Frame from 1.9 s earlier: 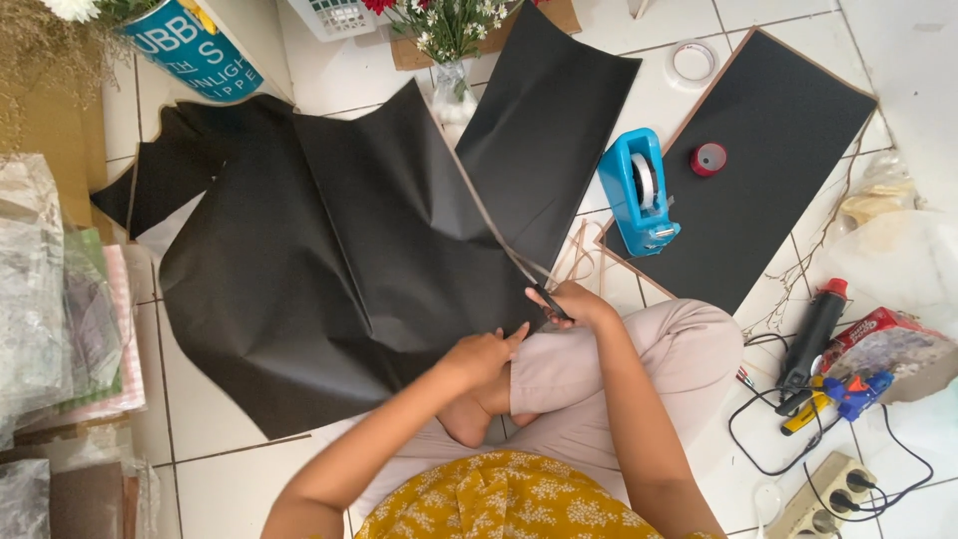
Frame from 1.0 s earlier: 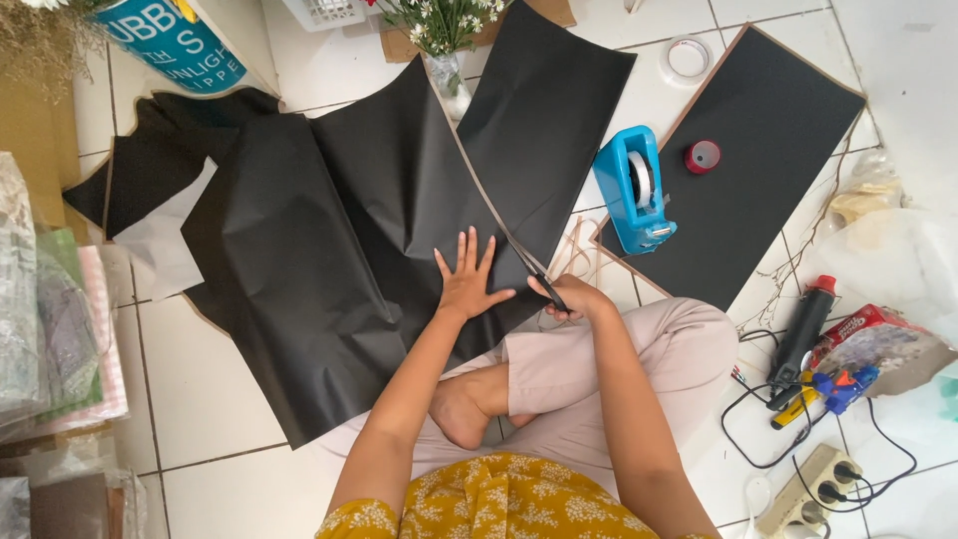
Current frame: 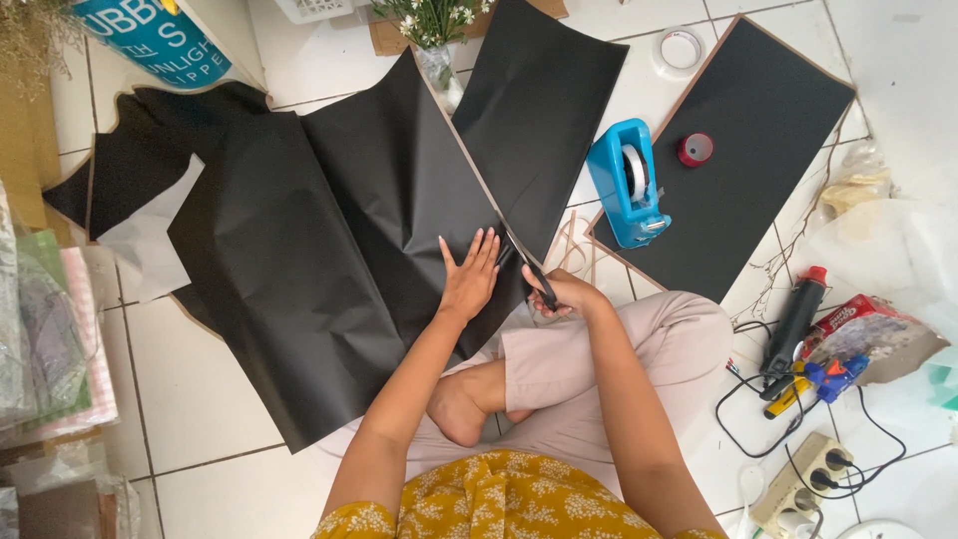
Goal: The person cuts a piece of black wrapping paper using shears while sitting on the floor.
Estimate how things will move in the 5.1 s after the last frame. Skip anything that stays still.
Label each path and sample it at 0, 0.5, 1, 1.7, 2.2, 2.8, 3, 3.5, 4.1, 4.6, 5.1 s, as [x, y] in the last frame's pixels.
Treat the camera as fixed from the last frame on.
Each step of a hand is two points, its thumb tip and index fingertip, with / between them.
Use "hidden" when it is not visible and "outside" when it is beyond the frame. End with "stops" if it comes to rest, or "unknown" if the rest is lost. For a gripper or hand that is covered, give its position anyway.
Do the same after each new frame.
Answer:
right hand: [516, 268]/[530, 302] [517, 268]/[531, 299] [520, 270]/[536, 298] [518, 268]/[535, 296] [515, 263]/[534, 291] [515, 264]/[534, 293] [515, 260]/[532, 290] [515, 261]/[533, 291] [514, 261]/[527, 288] [514, 260]/[527, 285] [507, 246]/[524, 282]

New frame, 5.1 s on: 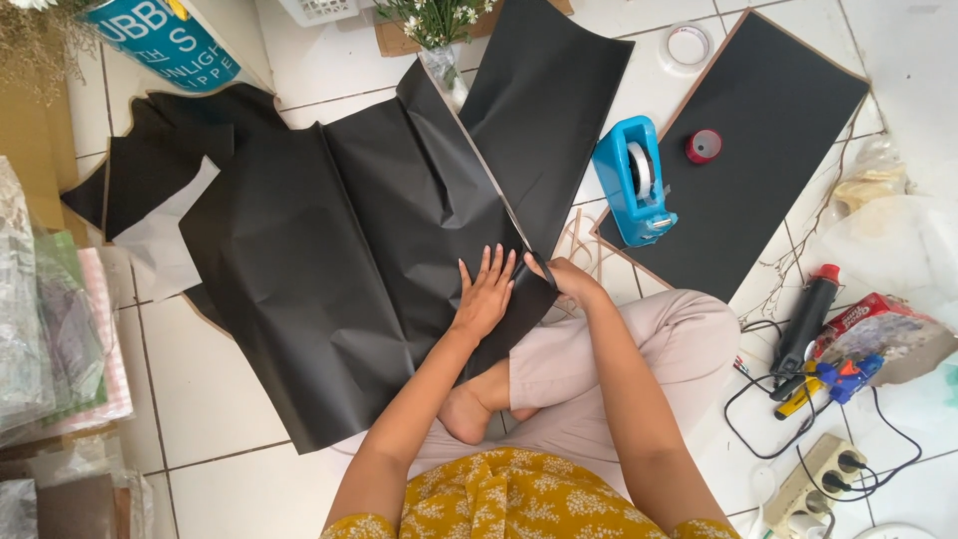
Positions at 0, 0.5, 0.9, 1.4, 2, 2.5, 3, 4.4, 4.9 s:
large black wrapping paper sheet: [358, 258] [359, 257] [360, 257] [361, 257] [362, 258] [361, 259] [351, 279] [352, 285] [355, 288]
black-handled shears: [537, 259] [538, 259] [537, 257] [536, 254] [538, 253] [533, 259] [528, 261] [543, 288] [563, 265]
left hand: [511, 282]/[516, 252] [511, 283]/[517, 252] [514, 286]/[519, 255] [516, 288]/[521, 257] [516, 289]/[523, 259] [507, 275]/[495, 234] [457, 303]/[428, 252] [476, 271]/[464, 239] [495, 292]/[465, 232]
right hand: [515, 245]/[533, 282] [515, 249]/[530, 282] [516, 248]/[529, 272] [517, 244]/[529, 277] [519, 247]/[535, 277] [517, 255]/[537, 280] [512, 260]/[524, 288] [538, 298]/[552, 325] [549, 277]/[562, 300]

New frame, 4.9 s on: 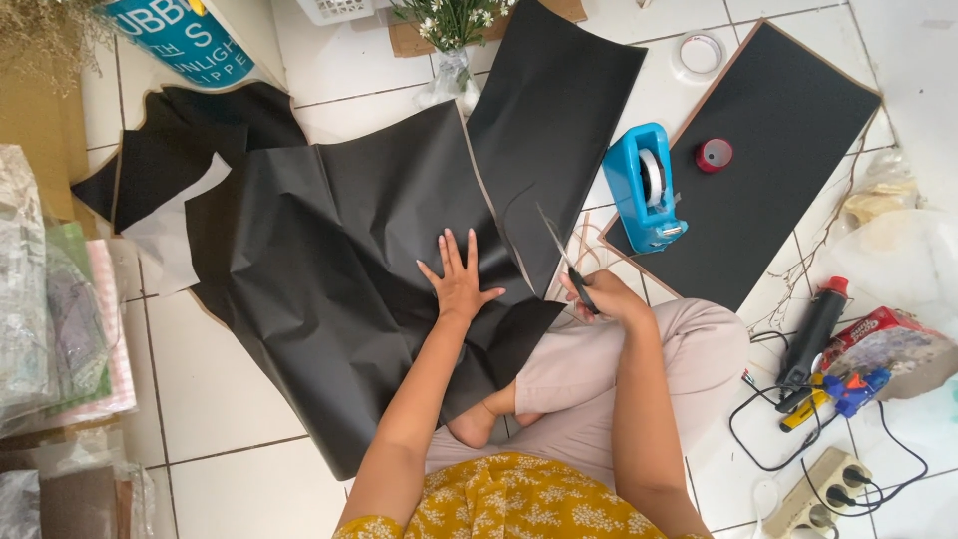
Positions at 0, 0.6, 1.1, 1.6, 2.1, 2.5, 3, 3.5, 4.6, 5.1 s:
black-handled shears: [570, 266] [587, 290] [541, 290] [549, 281] [548, 274] [544, 272] [534, 266] stops
left hand: [501, 292]/[472, 232] [515, 332]/[501, 276] [503, 305]/[504, 275] unknown
right hand: [556, 278]/[568, 302] [579, 309]/[603, 331] [530, 295]/[545, 324] [542, 282]/[550, 318] [539, 276]/[548, 309] [537, 272]/[545, 306] [523, 264]/[530, 293] stops

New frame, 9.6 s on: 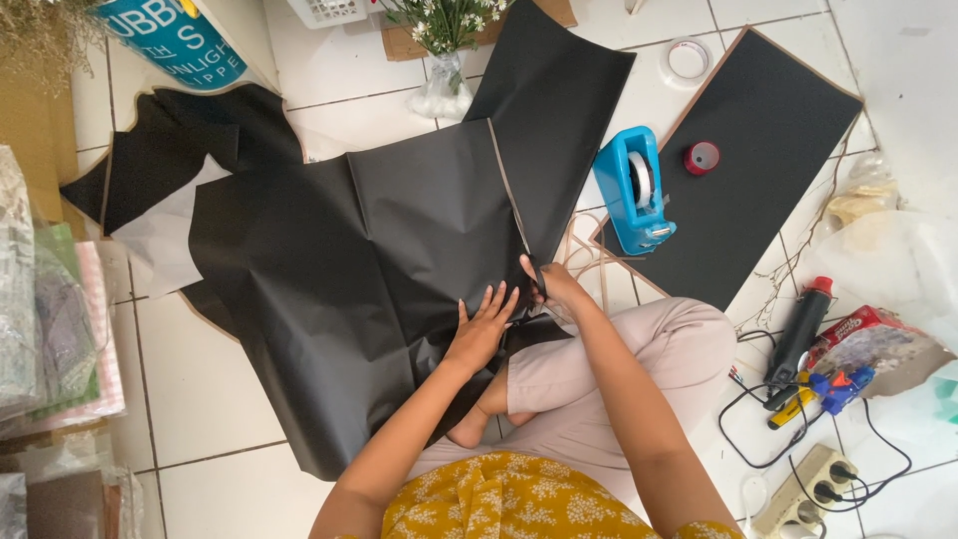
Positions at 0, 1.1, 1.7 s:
large black wrapping paper sheet: [370, 292] [390, 314] [393, 316]
left hand: [511, 322]/[518, 291] [482, 272]/[464, 216] [489, 281]/[455, 226]

